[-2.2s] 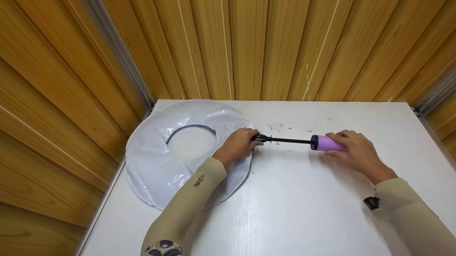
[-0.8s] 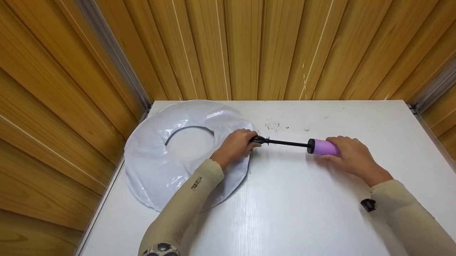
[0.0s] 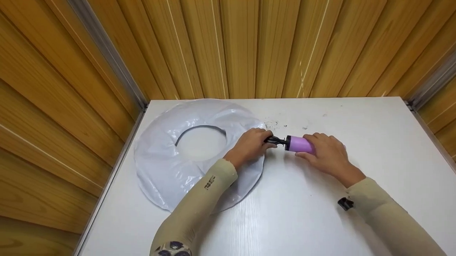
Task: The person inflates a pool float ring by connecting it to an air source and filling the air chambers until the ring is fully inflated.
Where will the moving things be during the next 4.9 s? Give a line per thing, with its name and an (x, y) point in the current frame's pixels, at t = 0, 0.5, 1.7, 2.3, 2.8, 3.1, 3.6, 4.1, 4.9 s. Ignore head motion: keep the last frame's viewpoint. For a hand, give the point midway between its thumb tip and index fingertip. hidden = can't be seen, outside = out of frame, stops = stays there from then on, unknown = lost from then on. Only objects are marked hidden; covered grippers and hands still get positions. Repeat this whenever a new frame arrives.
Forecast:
white inflatable pool ring: (188, 166) (178, 167) (175, 166) (184, 168) (178, 166) (186, 168) (184, 168) stops
purple and black hand pump: (297, 144) (320, 148) (311, 148) (299, 145) (315, 148) (297, 145) (305, 147) (301, 145) (319, 144)
left hand: (277, 146) (264, 145) (263, 147) (272, 148) (267, 147) (274, 149) (269, 148) stops
right hand: (304, 148) (330, 151) (317, 152) (304, 150) (321, 152) (301, 151) (312, 152) (306, 150) (325, 149)

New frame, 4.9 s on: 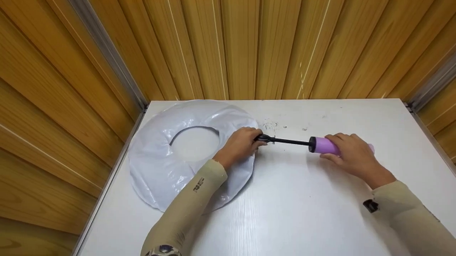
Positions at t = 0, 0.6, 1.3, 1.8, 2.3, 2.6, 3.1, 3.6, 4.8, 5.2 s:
white inflatable pool ring: (182, 167) (184, 168) (175, 167) (183, 168) (175, 166) (181, 168) (184, 168) (177, 167) (178, 167) (193, 169)
purple and black hand pump: (319, 145) (291, 145) (317, 149) (291, 152) (318, 149) (300, 152) (298, 149) (320, 151) (313, 152) (303, 148)
left hand: (268, 146) (272, 149) (262, 147) (273, 153) (261, 145) (269, 148) (272, 149) (266, 149) (267, 148) (283, 148)
right hand: (325, 151) (294, 151) (321, 154) (294, 155) (321, 153) (304, 155) (301, 153) (322, 156) (317, 156) (303, 152)

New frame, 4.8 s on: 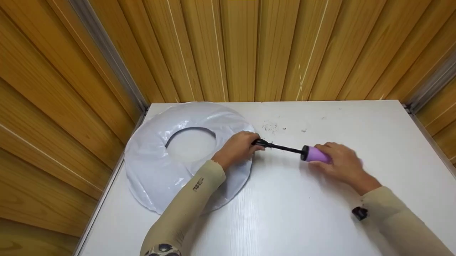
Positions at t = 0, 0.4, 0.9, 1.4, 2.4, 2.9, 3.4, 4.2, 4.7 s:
white inflatable pool ring: (178, 169) (193, 171) (185, 167) (187, 170) (186, 171) (175, 168) (183, 170) (175, 170) (184, 171)
purple and black hand pump: (312, 154) (302, 150) (323, 147) (294, 147) (294, 148) (319, 150) (290, 151) (310, 154) (290, 152)
left hand: (267, 150) (282, 150) (270, 142) (275, 150) (274, 152) (262, 146) (271, 150) (264, 148) (271, 151)
right hand: (315, 157) (302, 153) (325, 152) (294, 153) (297, 153) (320, 154) (292, 154) (312, 157) (292, 158)

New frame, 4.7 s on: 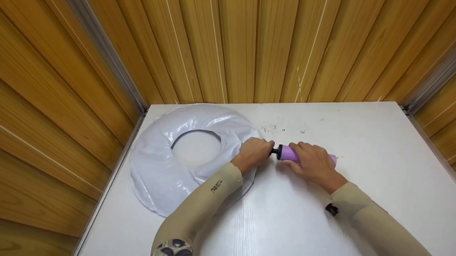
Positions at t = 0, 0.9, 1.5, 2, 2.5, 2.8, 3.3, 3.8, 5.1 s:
purple and black hand pump: (289, 153) (288, 152) (304, 154) (293, 154) (302, 155) (314, 156) (297, 154) (298, 154) (312, 153)
right hand: (291, 159) (291, 157) (307, 158) (295, 158) (306, 159) (314, 160) (301, 160) (304, 161) (316, 158)

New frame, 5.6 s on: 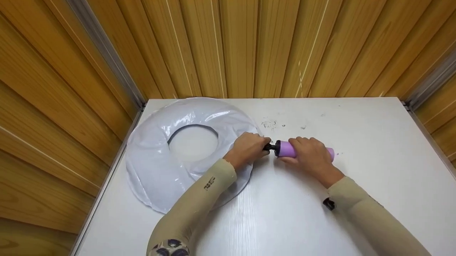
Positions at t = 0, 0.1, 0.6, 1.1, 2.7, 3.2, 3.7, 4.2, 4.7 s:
purple and black hand pump: (288, 149) (292, 149) (299, 146) (305, 146) (299, 148) (288, 149) (299, 150) (298, 151) (294, 146)
left hand: (269, 151) (269, 149) (269, 146) (264, 145) (266, 148) (270, 151) (260, 148) (262, 148) (256, 143)
right hand: (292, 155) (295, 154) (304, 151) (309, 151) (300, 153) (290, 154) (301, 155) (299, 155) (297, 150)

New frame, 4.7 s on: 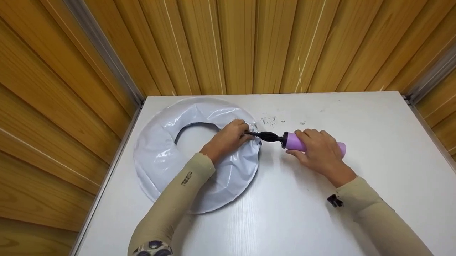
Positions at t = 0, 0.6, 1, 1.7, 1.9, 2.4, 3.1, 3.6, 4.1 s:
purple and black hand pump: (294, 142) (293, 144) (294, 145) (299, 145) (311, 145) (296, 148) (297, 146) (323, 144) (303, 146)
left hand: (255, 140) (250, 138) (253, 138) (276, 143) (272, 143) (275, 149) (276, 148) (270, 143) (274, 146)
right hand: (296, 146) (293, 149) (294, 150) (301, 148) (313, 148) (298, 151) (301, 150) (321, 148) (304, 149)

